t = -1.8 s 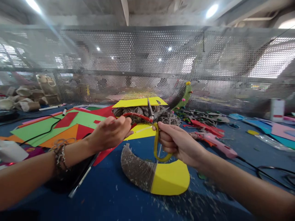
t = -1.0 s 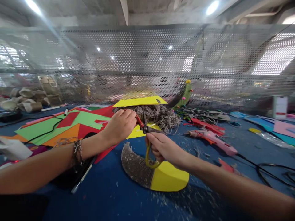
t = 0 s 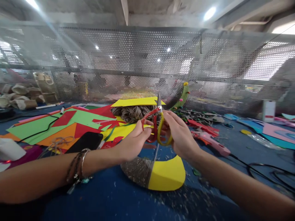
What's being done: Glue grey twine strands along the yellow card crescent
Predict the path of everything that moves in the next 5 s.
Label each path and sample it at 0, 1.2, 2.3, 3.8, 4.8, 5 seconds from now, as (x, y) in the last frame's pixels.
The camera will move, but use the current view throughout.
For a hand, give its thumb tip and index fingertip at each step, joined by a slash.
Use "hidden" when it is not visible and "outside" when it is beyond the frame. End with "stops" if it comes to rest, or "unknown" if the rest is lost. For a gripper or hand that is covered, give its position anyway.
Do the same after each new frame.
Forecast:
scissors with red and yellow handles: (158, 115) (134, 133) (129, 137) stops
yellow card crescent half covered in twine: (152, 174) (150, 185) (151, 158) (155, 170) (160, 173) (159, 173)
left hand: (149, 127)/(157, 123) (121, 187)/(135, 162) (131, 149)/(135, 144) (140, 176)/(145, 160) (154, 173)/(156, 172) (153, 173)/(151, 168)
right hand: (161, 112)/(161, 117) (138, 133)/(139, 134) (149, 129)/(146, 134) (164, 168)/(157, 162) (165, 161)/(155, 159) (173, 147)/(168, 147)

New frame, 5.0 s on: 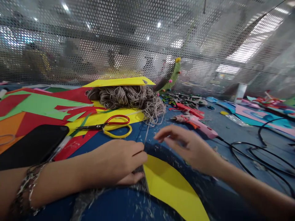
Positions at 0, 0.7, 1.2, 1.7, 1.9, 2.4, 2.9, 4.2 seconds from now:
pink hot glue gun: (197, 125) (193, 119) (172, 141) (170, 145) (169, 146) (169, 145) (168, 139) (167, 131)
left hand: (139, 172)/(137, 165) (132, 189)/(127, 173) (135, 181)/(128, 176) (136, 180)/(130, 174) (135, 182)/(130, 175) (135, 181)/(127, 176) (135, 180)/(124, 176) (135, 180)/(127, 177)
right hand: (165, 137)/(158, 136) (191, 124)/(201, 124) (180, 150)/(174, 132) (177, 154)/(170, 136) (176, 153)/(169, 136) (176, 151)/(168, 136) (176, 147)/(169, 133) (175, 140)/(171, 127)

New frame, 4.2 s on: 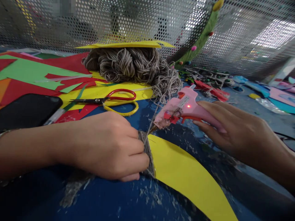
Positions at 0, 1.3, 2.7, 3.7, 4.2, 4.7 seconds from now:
yellow card crescent half covered in twine: (152, 157) (151, 152) (149, 148) stops
pink hot glue gun: (188, 111) (279, 98) hidden hidden hidden hidden
stack of yellow card sheets: (125, 45) (125, 45) (126, 50) (96, 34) (108, 46) (122, 61)
large skein of grey twine: (122, 64) (122, 64) (71, 41) (86, 63) (77, 55) (64, 43)
small tangled ball of grey twine: (166, 85) (166, 85) (180, 94) (182, 95) (186, 93) (187, 89)
left hand: (144, 166)/(132, 160) (146, 154)/(154, 144) (155, 86)/(159, 79) (113, 60)/(113, 54) unknown
right hand: (198, 123)/(194, 106) (230, 94)/(227, 93) (192, 94)/(178, 95) (194, 94)/(179, 94) (199, 91)/(186, 94) (211, 82)/(183, 83)

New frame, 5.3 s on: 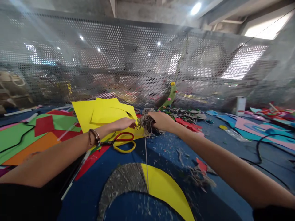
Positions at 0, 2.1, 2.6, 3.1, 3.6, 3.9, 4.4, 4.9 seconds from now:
yellow card crescent half covered in twine: (145, 179) (145, 179) (145, 179) (138, 201) (135, 195) stops
small tangled ball of grey twine: (151, 123) (153, 114) stops
left hand: (140, 127)/(138, 128) (155, 169)/(158, 180) (137, 161)/(142, 165) (117, 213)/(125, 206) outside/(131, 217) outside/(133, 220) outside/(132, 220) outside/(133, 220)
right hand: (153, 123)/(148, 119) (150, 111)/(147, 109) (140, 184)/(135, 186) (140, 183)/(138, 182) (142, 177)/(145, 183) (142, 182)/(142, 185) (138, 173)/(140, 176) (135, 169)/(136, 172)

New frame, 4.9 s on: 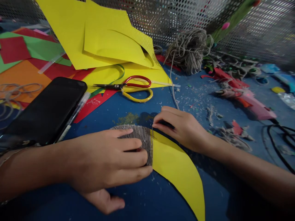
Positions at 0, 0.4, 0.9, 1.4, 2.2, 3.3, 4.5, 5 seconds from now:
left hand: (126, 200)/(150, 171) (123, 197)/(150, 172) (128, 196)/(153, 165) (130, 192)/(150, 153) (148, 160)/(150, 155) (145, 147)/(147, 131) (175, 92)/(169, 91) (175, 82)/(170, 82)
right hand: (155, 124)/(155, 126) (150, 123)/(155, 125) (149, 123)/(156, 124) (147, 121)/(157, 125) (147, 122)/(155, 124) (157, 121)/(156, 122) (168, 112)/(152, 113) (177, 69)/(168, 86)

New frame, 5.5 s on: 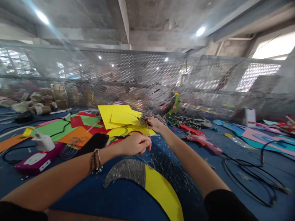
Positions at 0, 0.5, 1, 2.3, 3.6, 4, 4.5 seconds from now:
yellow card crescent half covered in twine: (145, 176) (145, 176) (145, 176) (145, 176) (146, 178) (148, 170) (147, 169)
small tangled ball of grey twine: (147, 120) (144, 129) (147, 119) (157, 108) (151, 123) stops
left hand: (150, 142)/(148, 151) (151, 145)/(145, 154) (149, 130)/(147, 130) (153, 148)/(144, 157) (134, 180)/(139, 163) (139, 161)/(138, 156) (138, 166)/(136, 171)
right hand: (145, 117)/(144, 117) (143, 126)/(142, 126) (147, 116)/(145, 117) (152, 99)/(153, 98) (153, 160)/(143, 163) (150, 157)/(150, 158) (155, 139)/(154, 144)

